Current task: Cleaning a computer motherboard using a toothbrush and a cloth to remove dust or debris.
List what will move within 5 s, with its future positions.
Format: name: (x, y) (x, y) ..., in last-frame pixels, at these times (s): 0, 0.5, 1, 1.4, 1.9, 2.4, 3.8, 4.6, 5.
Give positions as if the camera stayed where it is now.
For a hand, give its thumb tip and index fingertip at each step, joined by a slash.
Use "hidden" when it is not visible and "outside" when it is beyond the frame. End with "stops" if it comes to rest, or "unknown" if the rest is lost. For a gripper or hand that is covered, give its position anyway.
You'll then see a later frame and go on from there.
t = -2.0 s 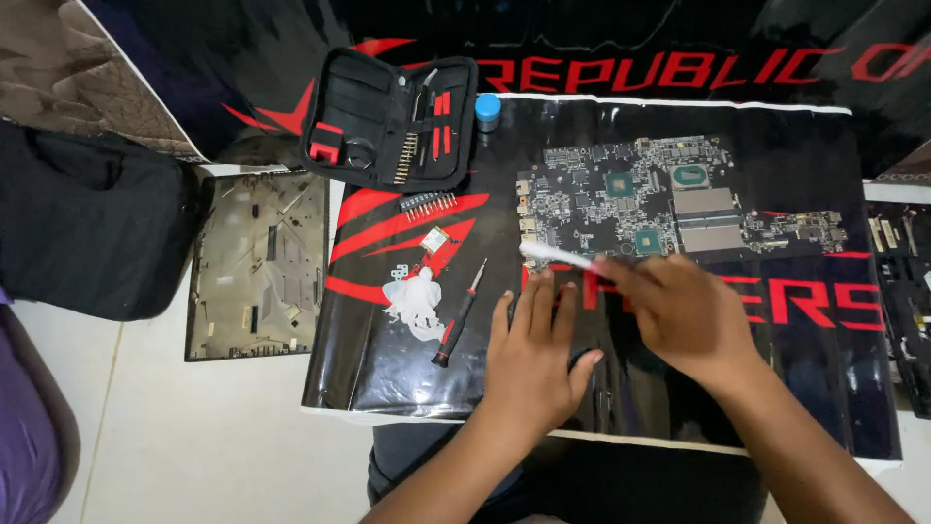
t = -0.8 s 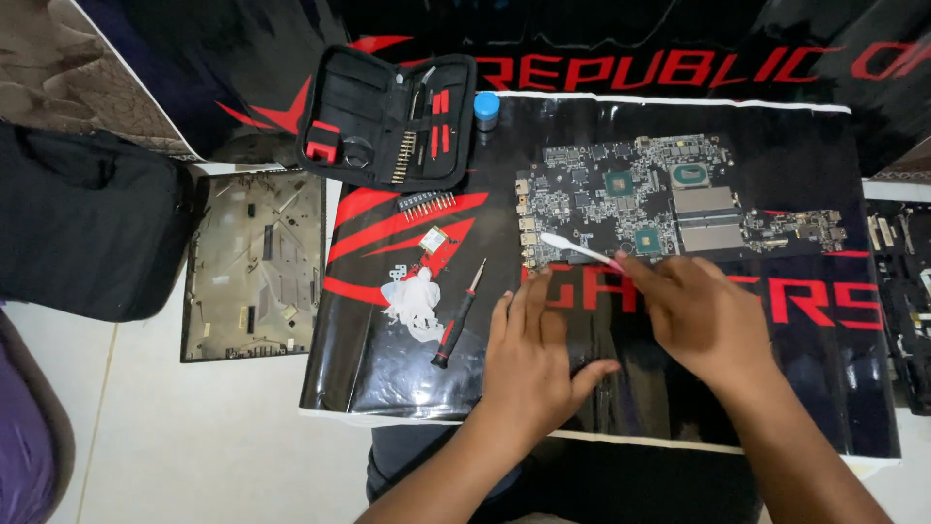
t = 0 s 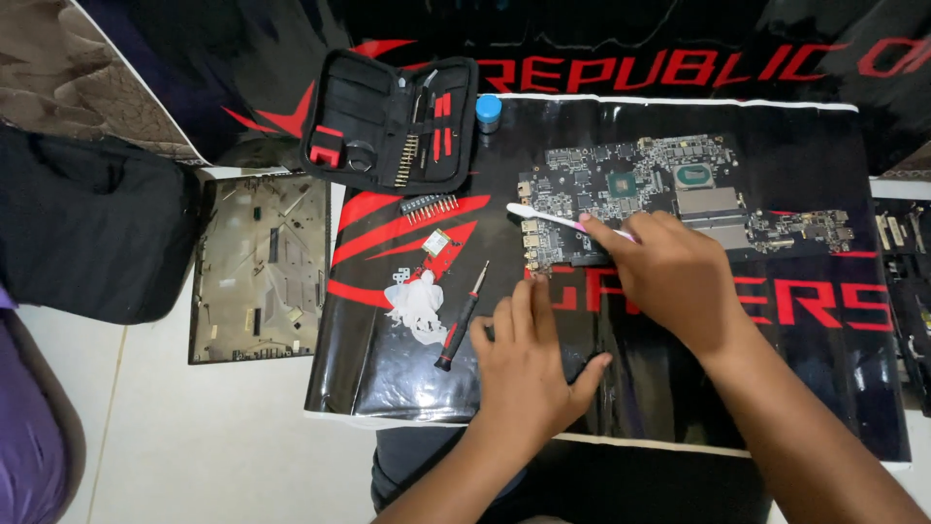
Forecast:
white and pink toothbrush: (572, 224) (576, 222) (609, 200) (603, 205) (600, 193) (599, 178) (710, 178) (677, 208) (672, 209)
left hand: (607, 354)/(539, 278) (621, 366)/(539, 272) stops
right hand: (627, 233)/(585, 223) (627, 231)/(590, 220) (666, 239)/(620, 204) (666, 232)/(610, 205) (659, 222)/(614, 197) (651, 210)/(613, 176) (732, 227)/(725, 186) (706, 240)/(693, 213) (703, 237)/(688, 213)

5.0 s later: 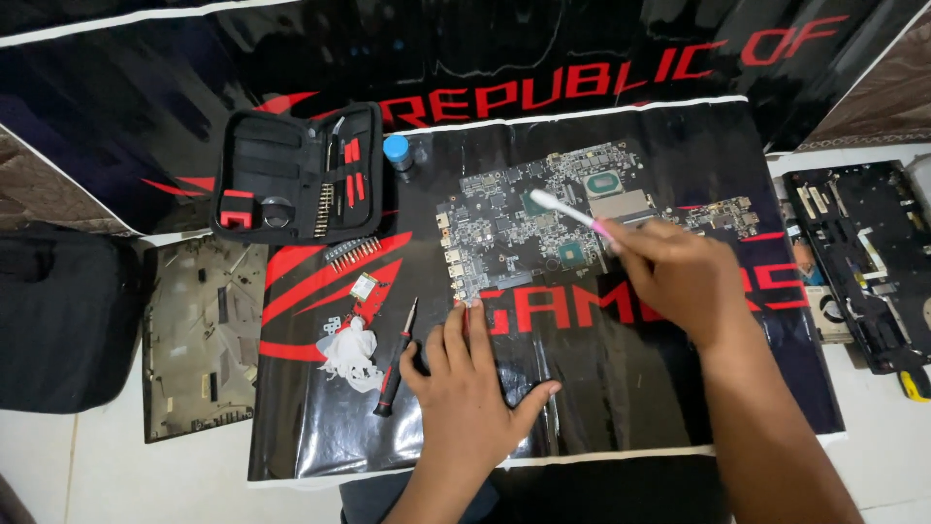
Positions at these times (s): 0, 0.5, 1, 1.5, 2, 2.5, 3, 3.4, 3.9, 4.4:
white and pink toothbrush: (586, 220) (592, 230) (579, 224) (537, 260) (538, 264) (529, 271) (525, 266) (536, 259) (541, 269) (733, 275)
right hand: (620, 243)/(601, 222) (631, 255)/(603, 230) (616, 248)/(596, 227) (578, 276)/(550, 257) (582, 279)/(552, 259) (571, 278)/(541, 260) (569, 270)/(537, 257) (581, 263)/(548, 250) (590, 284)/(553, 265) (761, 325)/(751, 290)

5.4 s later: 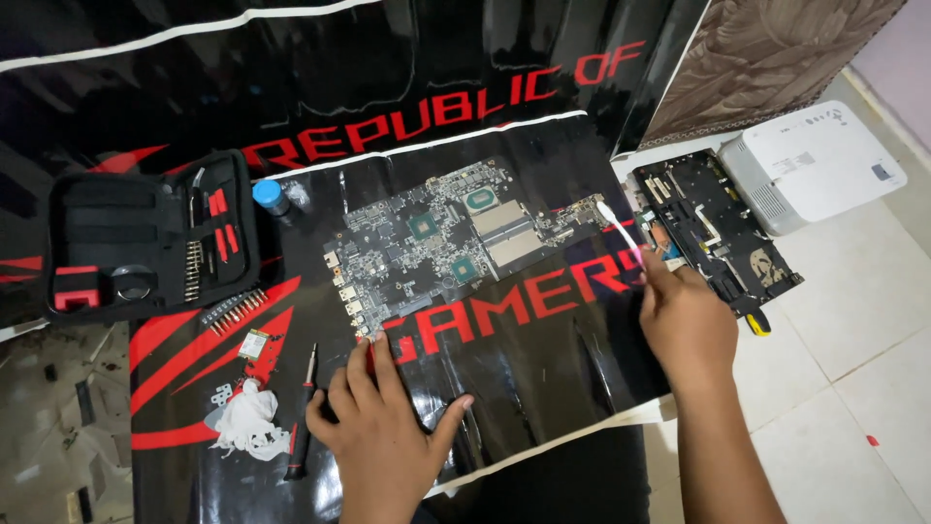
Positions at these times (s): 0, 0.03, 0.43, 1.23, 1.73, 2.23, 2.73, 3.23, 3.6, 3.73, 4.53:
white and pink toothbrush: (631, 245) (630, 244) (591, 252) (617, 231) (604, 242) (601, 252) (544, 281) (500, 299) (514, 282) (484, 307) (413, 325)
right hand: (649, 285)/(642, 256) (648, 286)/(641, 256) (614, 296)/(601, 258) (642, 273)/(629, 244) (636, 289)/(621, 252) (632, 303)/(614, 257) (578, 319)/(560, 286) (550, 346)/(514, 299) (552, 339)/(519, 290) (528, 353)/(504, 314) (468, 359)/(434, 326)

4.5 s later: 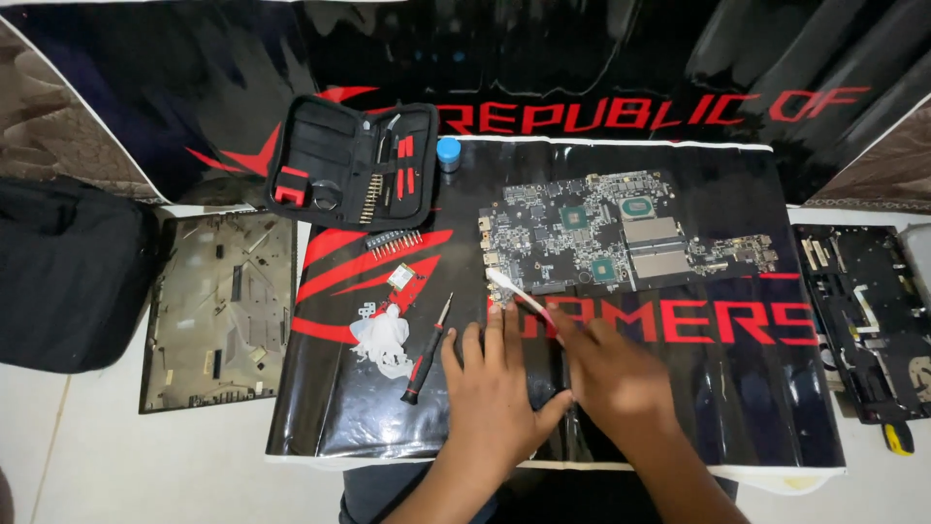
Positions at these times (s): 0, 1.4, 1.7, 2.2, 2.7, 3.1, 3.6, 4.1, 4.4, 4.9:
white and pink toothbrush: (535, 306) (528, 293) (528, 310) (528, 299) (527, 283) (560, 231) (557, 232) (553, 232) (546, 234) (539, 263)
left hand: (571, 392)/(510, 308) (565, 391)/(512, 306) (557, 384)/(511, 309) (557, 383)/(514, 309) (581, 391)/(513, 308) (587, 389)/(513, 308) (585, 383)/(512, 317) (631, 347)/(598, 272) (632, 351)/(595, 271) (644, 379)/(614, 282)
right hand: (577, 355)/(556, 313) (561, 349)/(547, 297) (561, 359)/(547, 321) (567, 361)/(546, 308) (578, 350)/(545, 289) (611, 244)/(573, 224) (620, 244)/(570, 231) (602, 233)/(564, 233) (601, 232)/(552, 230) (589, 267)/(550, 254)

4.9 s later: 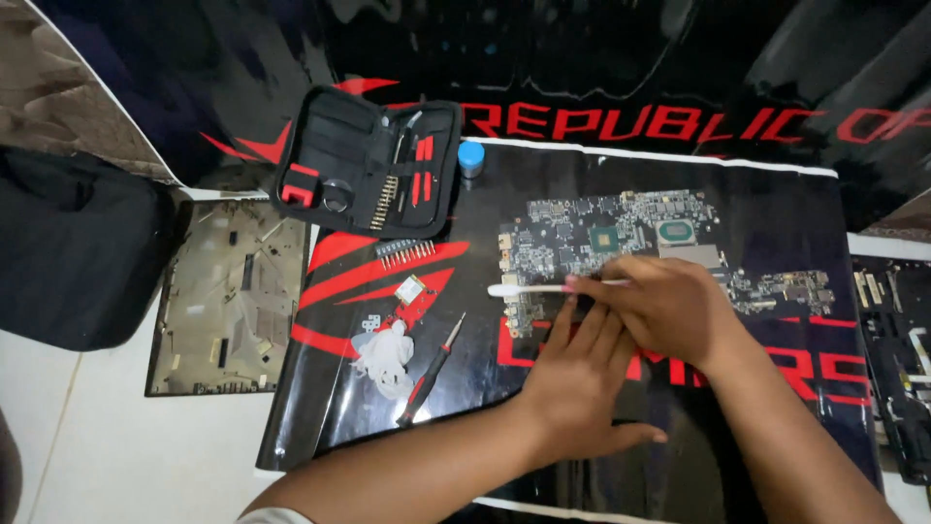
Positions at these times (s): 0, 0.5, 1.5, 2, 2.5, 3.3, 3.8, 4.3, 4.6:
white and pink toothbrush: (557, 288) (577, 284) (590, 234) (605, 227) (596, 230) (596, 229) (614, 224) (624, 229) (621, 232)
right hand: (612, 297)/(571, 280) (633, 298)/(591, 273) (657, 252)/(610, 231) (670, 254)/(623, 226) (661, 254)/(614, 227) (660, 251)/(616, 227) (681, 258)/(631, 226) (686, 256)/(638, 231) (674, 253)/(634, 234)

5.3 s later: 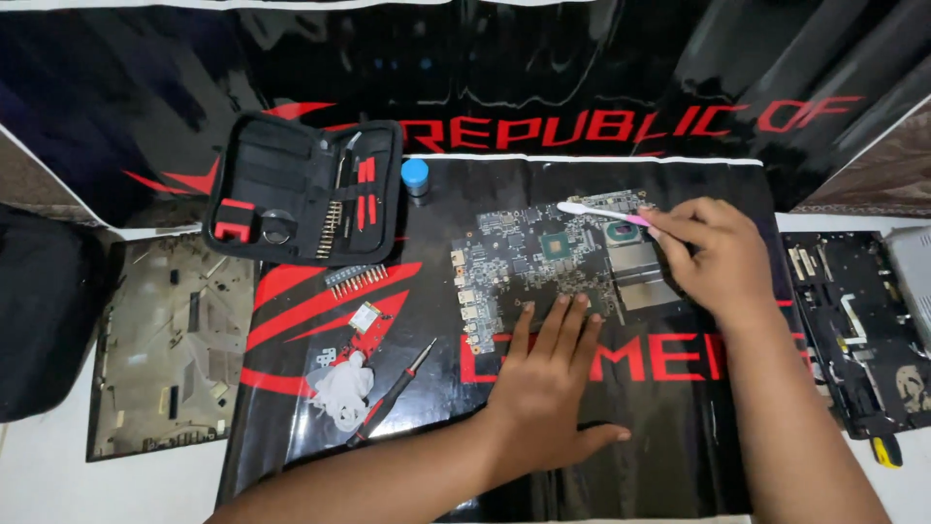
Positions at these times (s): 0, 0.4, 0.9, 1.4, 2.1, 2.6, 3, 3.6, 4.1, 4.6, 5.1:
white and pink toothbrush: (624, 217) (651, 210) (672, 227) (676, 221) (682, 210) (681, 209) (678, 209) (670, 202) (671, 207) (673, 209) (664, 223)
left hand: (631, 436)/(598, 319) (632, 436)/(596, 318) (630, 436)/(584, 332) (634, 437)/(604, 321) (632, 437)/(612, 326) stops
right hand: (656, 226)/(644, 216) (680, 220)/(669, 207) (693, 234)/(689, 220) (695, 224)/(695, 214) (703, 215)/(703, 207) (703, 217)/(703, 203) (698, 216)/(697, 202) (692, 210)/(692, 199) (693, 215)/(692, 204) (699, 215)/(697, 203) (688, 231)/(686, 216)

